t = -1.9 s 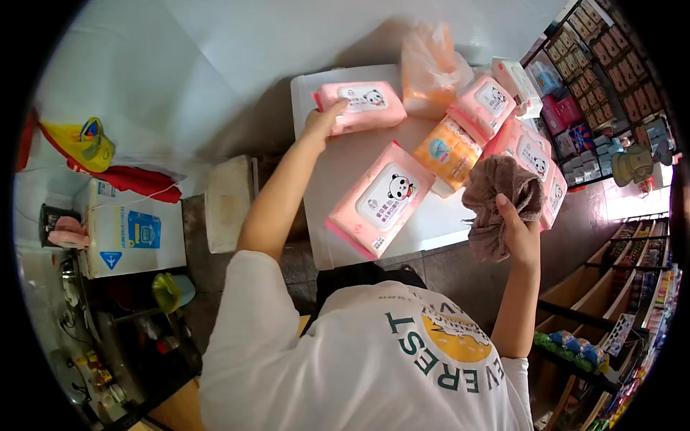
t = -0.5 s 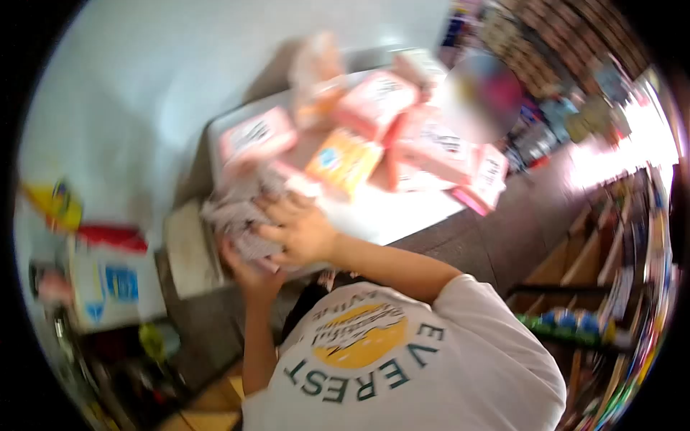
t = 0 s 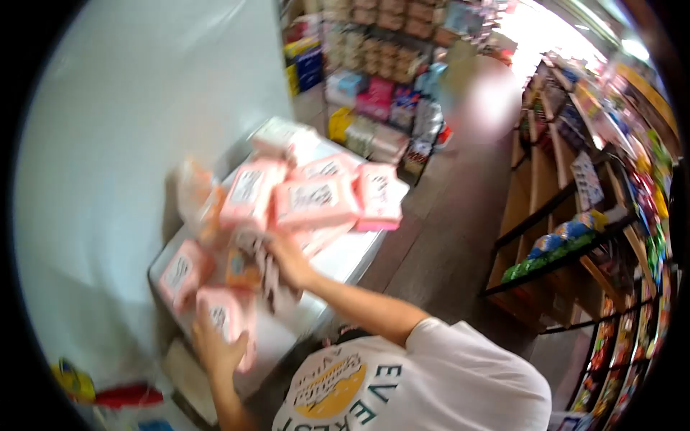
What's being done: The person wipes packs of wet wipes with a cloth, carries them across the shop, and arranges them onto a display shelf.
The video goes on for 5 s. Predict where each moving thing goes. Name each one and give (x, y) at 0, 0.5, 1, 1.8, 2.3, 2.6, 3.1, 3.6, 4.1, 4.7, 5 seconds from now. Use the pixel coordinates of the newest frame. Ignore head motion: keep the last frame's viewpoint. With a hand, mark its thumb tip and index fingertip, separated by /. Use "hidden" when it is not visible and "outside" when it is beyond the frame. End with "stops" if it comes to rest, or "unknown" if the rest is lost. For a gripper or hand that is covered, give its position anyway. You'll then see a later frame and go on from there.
brown cloth: (267, 267) (196, 282) (293, 270) (213, 302) (280, 303) (293, 289) (232, 337) (310, 288) (366, 276) (354, 258) (269, 242)
pink panda wet wipes pack: (226, 323) (156, 285) (145, 258) (171, 270) stops
pink panda wet wipes pack: hidden (209, 340) (209, 340) (217, 350) (215, 328) (222, 328) (160, 322) (139, 256) (156, 250) stops
pink panda wet wipes pack: (251, 194) (251, 194) (251, 194) (251, 194) (251, 194) (251, 194) (251, 194) (251, 194) (251, 194) (233, 216) (232, 237)
left hand: (241, 338)/(201, 304) (169, 317)/(183, 298) (155, 271)/(125, 236) (253, 359)/(201, 349) (246, 346)/(200, 324) (239, 332)/(202, 305) (147, 330)/(152, 306) (146, 259)/(117, 228) (247, 216)/(217, 183) (237, 245)/(226, 217) (238, 272)/(224, 244)
right hand: (267, 248)/(258, 236) (206, 323)/(189, 282) (302, 257)/(299, 238) (224, 329)/(209, 315) (290, 304)/(282, 294) (306, 263)/(289, 267) (226, 336)/(214, 314) (305, 282)/(299, 260) (378, 267)/(373, 248) (368, 234)/(353, 214) (256, 294)/(266, 247)

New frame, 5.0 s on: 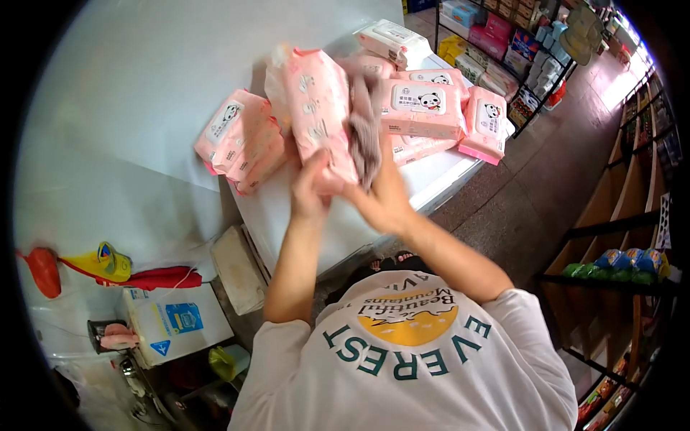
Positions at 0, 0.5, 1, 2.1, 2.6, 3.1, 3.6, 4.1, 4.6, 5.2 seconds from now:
brown cloth: (365, 124) (367, 223) (300, 131) (312, 121) (307, 171) (362, 134) (410, 159) (422, 99) (418, 109) (357, 120)
pink panda wet wipes pack: (320, 116) (349, 144) (313, 191) (293, 169) (291, 132) (292, 144) (265, 198) (278, 216) stops
pink panda wet wipes pack: (418, 108) (418, 108) (418, 108) (418, 108) (418, 108) (418, 108) (418, 108) (397, 104) (394, 118) (353, 156)
left hand: (319, 154)/(308, 124) (289, 178)/(304, 142) (317, 209)/(295, 174) (287, 225)/(278, 179) (272, 153)/(297, 134) (260, 151)/(285, 129) (239, 200)/(253, 190) (263, 202)/(271, 198) (300, 173)/(295, 152) (386, 178)/(364, 130)
right hand: (334, 179)/(360, 129) (378, 157)/(369, 134) (289, 188)/(281, 153) (305, 125)/(298, 103) (333, 215)/(325, 210) (349, 180)/(345, 155) (409, 169)/(399, 153) (421, 126)/(403, 70) (419, 143)/(405, 83) (368, 184)/(355, 154)

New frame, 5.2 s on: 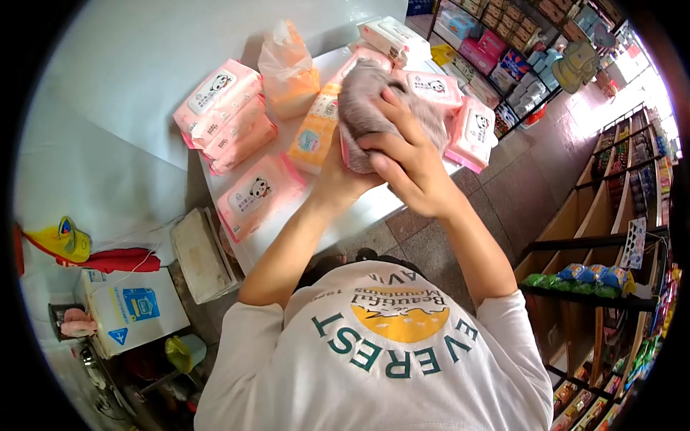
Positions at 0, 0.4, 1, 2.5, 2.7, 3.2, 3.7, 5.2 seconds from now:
brown cloth: (375, 108) (367, 96) (428, 170) (514, 120) (481, 114) (458, 116) (408, 122) (453, 152)
pink panda wet wipes pack: (354, 145) (339, 124) (380, 127) (240, 189) stops
pink panda wet wipes pack: (473, 134) (473, 134) (473, 134) (473, 134) (468, 132) (479, 137) (342, 198) (405, 179)
left hand: (392, 172)/(370, 120) (368, 153)/(349, 112) (341, 168)/(356, 125) (202, 206)/(214, 195) (210, 203)/(220, 193) (204, 227)/(197, 215) (371, 149)/(379, 129) (367, 169)/(378, 149)
right hand: (375, 175)/(367, 142) (356, 126)/(354, 95) (432, 79)/(407, 81) (487, 108)/(498, 89) (450, 124)/(493, 106) (520, 131)/(518, 115) (399, 188)/(416, 125) (468, 129)/(452, 127)

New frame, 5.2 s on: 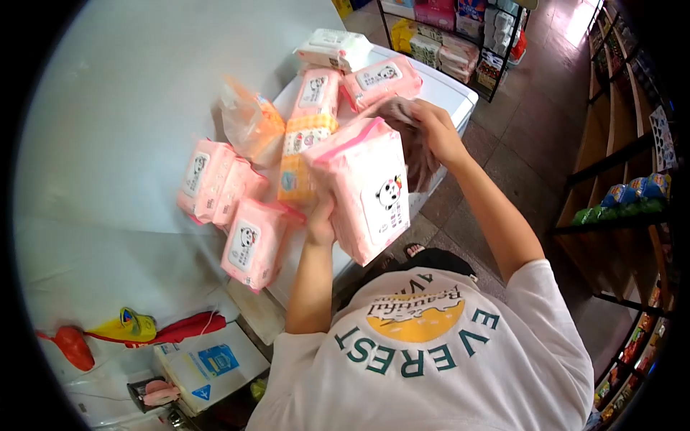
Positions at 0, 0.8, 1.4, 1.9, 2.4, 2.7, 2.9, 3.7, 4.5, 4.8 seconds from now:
brown cloth: (410, 138) (355, 138) (400, 110) (434, 90) (394, 114) (411, 59) (390, 190) (439, 92) (354, 126) (315, 170)
pink panda wet wipes pack: (367, 189) (355, 181) (403, 157) (405, 156) (365, 104) (378, 140) (360, 117) (229, 238) (230, 244) (230, 244)
pink panda wet wipes pack: (388, 124) (388, 124) (388, 124) (388, 124) (388, 124) (388, 124) (388, 124) (388, 124) (388, 139) (374, 164)
left hand: (323, 196)/(335, 170) (310, 153)/(335, 131) (353, 136)/(342, 131) (411, 176)/(378, 129) (369, 141)/(356, 122) (375, 160)/(352, 121) (355, 146)/(302, 104) (236, 260)/(210, 220) (383, 211)/(354, 176) (393, 217)/(363, 164)
right hand: (413, 108)/(399, 113) (383, 164)/(379, 141) (438, 137)/(406, 133) (449, 92)/(409, 93) (391, 168)/(380, 138) (393, 74)/(371, 78) (389, 107)/(360, 108) (426, 60)/(429, 57) (391, 182)/(347, 125) (344, 191)/(332, 149)

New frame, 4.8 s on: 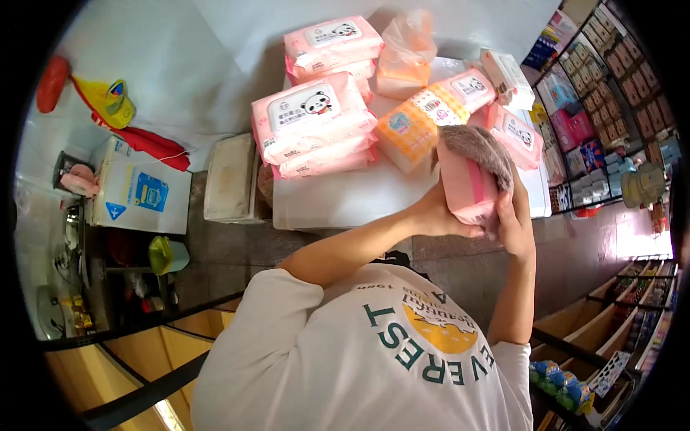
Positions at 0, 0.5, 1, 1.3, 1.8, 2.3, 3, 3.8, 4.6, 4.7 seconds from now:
brown cloth: (482, 156) (512, 195) (532, 202) (545, 190) (534, 243) (557, 223) (529, 231) (505, 142) (525, 204) (538, 212)
pink panda wet wipes pack: (467, 183) (472, 167) (466, 168) (472, 147) (536, 188) (531, 222) (530, 203) (487, 199) (435, 198) (434, 204)
left hand: (476, 240)/(487, 183) (469, 223)/(489, 170) (485, 204)/(497, 158) (473, 188)/(486, 161) (500, 199)/(507, 158) (505, 204)/(503, 194) (507, 231)/(521, 190) (475, 230)/(486, 192) (426, 206)/(427, 184) (419, 201)/(420, 195)
right hand: (503, 199)/(496, 155) (535, 188)/(516, 179) (478, 191)/(497, 157) (515, 209)/(539, 182) (541, 224)/(535, 190) (578, 222)/(554, 187) (576, 225)/(555, 193) (504, 191)/(515, 169) (559, 176)/(545, 173) (572, 178)/(561, 175)

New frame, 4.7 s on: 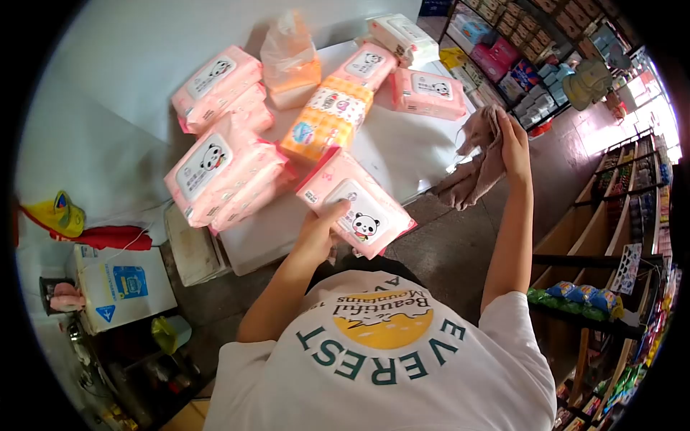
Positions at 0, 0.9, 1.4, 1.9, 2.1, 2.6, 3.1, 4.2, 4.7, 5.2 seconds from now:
brown cloth: (477, 159) (482, 119) (536, 174) (434, 164) (411, 181) (432, 283) (535, 255) (526, 183) (467, 154) (500, 173)
pink panda wet wipes pack: (356, 203) (427, 176) (426, 154) stops
pink panda wet wipes pack: (428, 93) (452, 92) (508, 153) (402, 195) (384, 200) (433, 226) (526, 212) (460, 159) (412, 134) (413, 133)
left hand: (344, 204)/(347, 194) (419, 180)/(413, 180) (429, 198)/(408, 186) (430, 239)/(431, 187) (420, 240)/(421, 186) (416, 269)/(434, 222) (507, 223)/(497, 197) (465, 149)/(437, 138) (369, 73)/(352, 74) (372, 69)/(347, 40)
right hand: (500, 111)/(487, 113) (468, 116)/(477, 78) (523, 189)/(529, 133) (436, 218)/(431, 191) (408, 239)/(406, 226) (487, 236)/(472, 220) (543, 246)/(565, 215) (498, 203)/(523, 167) (453, 139)/(462, 130) (519, 159)/(521, 152)

